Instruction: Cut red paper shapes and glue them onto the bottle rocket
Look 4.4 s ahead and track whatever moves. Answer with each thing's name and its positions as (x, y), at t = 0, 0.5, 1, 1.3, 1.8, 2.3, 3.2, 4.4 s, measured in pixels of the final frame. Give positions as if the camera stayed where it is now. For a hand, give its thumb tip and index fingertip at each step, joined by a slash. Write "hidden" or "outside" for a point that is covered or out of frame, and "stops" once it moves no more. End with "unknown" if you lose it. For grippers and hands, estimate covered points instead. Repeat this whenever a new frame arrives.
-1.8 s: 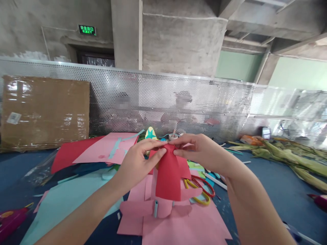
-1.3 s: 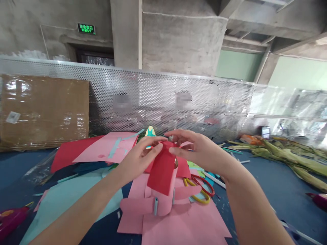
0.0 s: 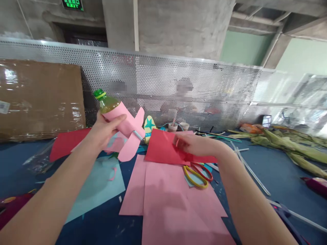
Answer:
bottle rocket wrapped in pink paper: (123, 122) (122, 132) (144, 131) (139, 140) (145, 143) stops
red paper strip: (183, 154) (159, 212) (164, 219) (167, 223) (165, 190) (166, 197) (188, 215) (187, 214)
white marker with green end: hidden hidden hidden hidden hidden (207, 155) (198, 181) (196, 186)
left hand: (125, 115)/(116, 107) (119, 116)/(115, 114) (146, 147)/(158, 148) (144, 159)/(156, 156) (174, 164)/(169, 168) (179, 222)/(174, 214) outside/(188, 203) outside/(191, 205)
right hand: (185, 148)/(173, 148) (168, 181)/(161, 194) unknown

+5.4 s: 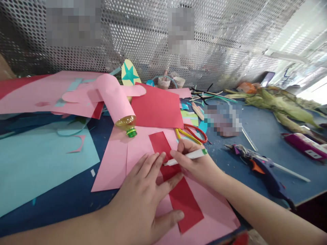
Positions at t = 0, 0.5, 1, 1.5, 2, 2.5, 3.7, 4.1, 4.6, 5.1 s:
red paper strip: (176, 184) (176, 184) (176, 184) (176, 184) (176, 184) (176, 184) (180, 193) (178, 191) stops
white marker with green end: (186, 157) (187, 159) (192, 155) (189, 151) (190, 151) (196, 151) (199, 140) (187, 152) (184, 153) (183, 153)
left hand: (185, 215)/(182, 175) (186, 216)/(183, 175) (185, 214)/(182, 175) (186, 215)/(183, 175) (183, 215)/(183, 175) (184, 215)/(183, 174) (186, 233)/(184, 182) (186, 231)/(180, 185) (188, 233)/(179, 187) (189, 235)/(181, 186)
right hand: (170, 152)/(184, 159) (172, 154)/(185, 162) (179, 150)/(192, 156) (176, 144)/(187, 151) (176, 145)/(188, 152) (183, 146)/(195, 152) (187, 133)/(194, 140) (173, 147)/(182, 154) (171, 149)/(179, 156) (170, 149)/(176, 156)

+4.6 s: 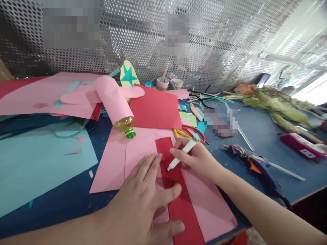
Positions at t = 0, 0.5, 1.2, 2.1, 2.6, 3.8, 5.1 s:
white marker with green end: (182, 154) (182, 153) (181, 150) (182, 148) (181, 148) (180, 143) (188, 140)
right hand: (169, 150)/(177, 157) (168, 150)/(174, 157) (168, 148)/(172, 153) (175, 142)/(179, 148) (174, 143)/(178, 149) (174, 142)/(176, 144) (181, 136)/(187, 142)

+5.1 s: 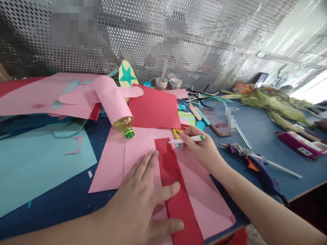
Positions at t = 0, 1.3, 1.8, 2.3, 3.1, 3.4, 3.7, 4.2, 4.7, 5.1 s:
red paper strip: (175, 191) (175, 191) (181, 194) (171, 172) (172, 187) stops
white marker with green end: (186, 140) (189, 150) (195, 135) (199, 132) (178, 156) (176, 157) (175, 159) (173, 158) (173, 155) (172, 155)
left hand: (186, 231)/(177, 187) (185, 232)/(177, 186) (177, 244)/(181, 184) (173, 209)/(159, 177) (167, 221)/(177, 193) (165, 214)/(176, 193) (165, 211)/(176, 195) stops
right hand: (180, 135)/(186, 141) (184, 144)/(190, 150) (193, 126)/(194, 135) (196, 124)/(196, 133) (171, 145)/(180, 153) (168, 150)/(177, 156) (168, 152)/(176, 158) (166, 151)/(171, 158) stops

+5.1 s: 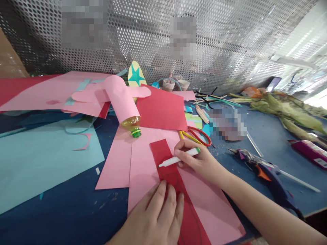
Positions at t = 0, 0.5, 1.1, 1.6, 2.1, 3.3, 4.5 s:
white marker with green end: (180, 157) (179, 155) (177, 152) (178, 150) (176, 152) (187, 145) (191, 147)
right hand: (173, 150)/(178, 158) (172, 150)/(176, 156) (171, 152)/(173, 152) (173, 149)/(174, 150) (172, 152)/(172, 153) (182, 142)/(183, 145) (186, 143)/(191, 147)

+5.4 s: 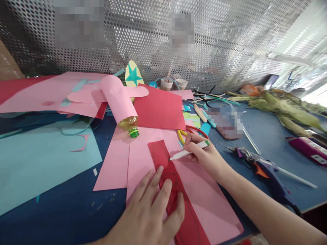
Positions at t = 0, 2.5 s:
red paper strip: (175, 189) (157, 180)
yellow-handled scissors: (181, 136) (197, 127)
left hand: (168, 213)/(182, 197) (152, 165)/(154, 159)
right hand: (184, 146)/(190, 151) (193, 135)/(189, 138)

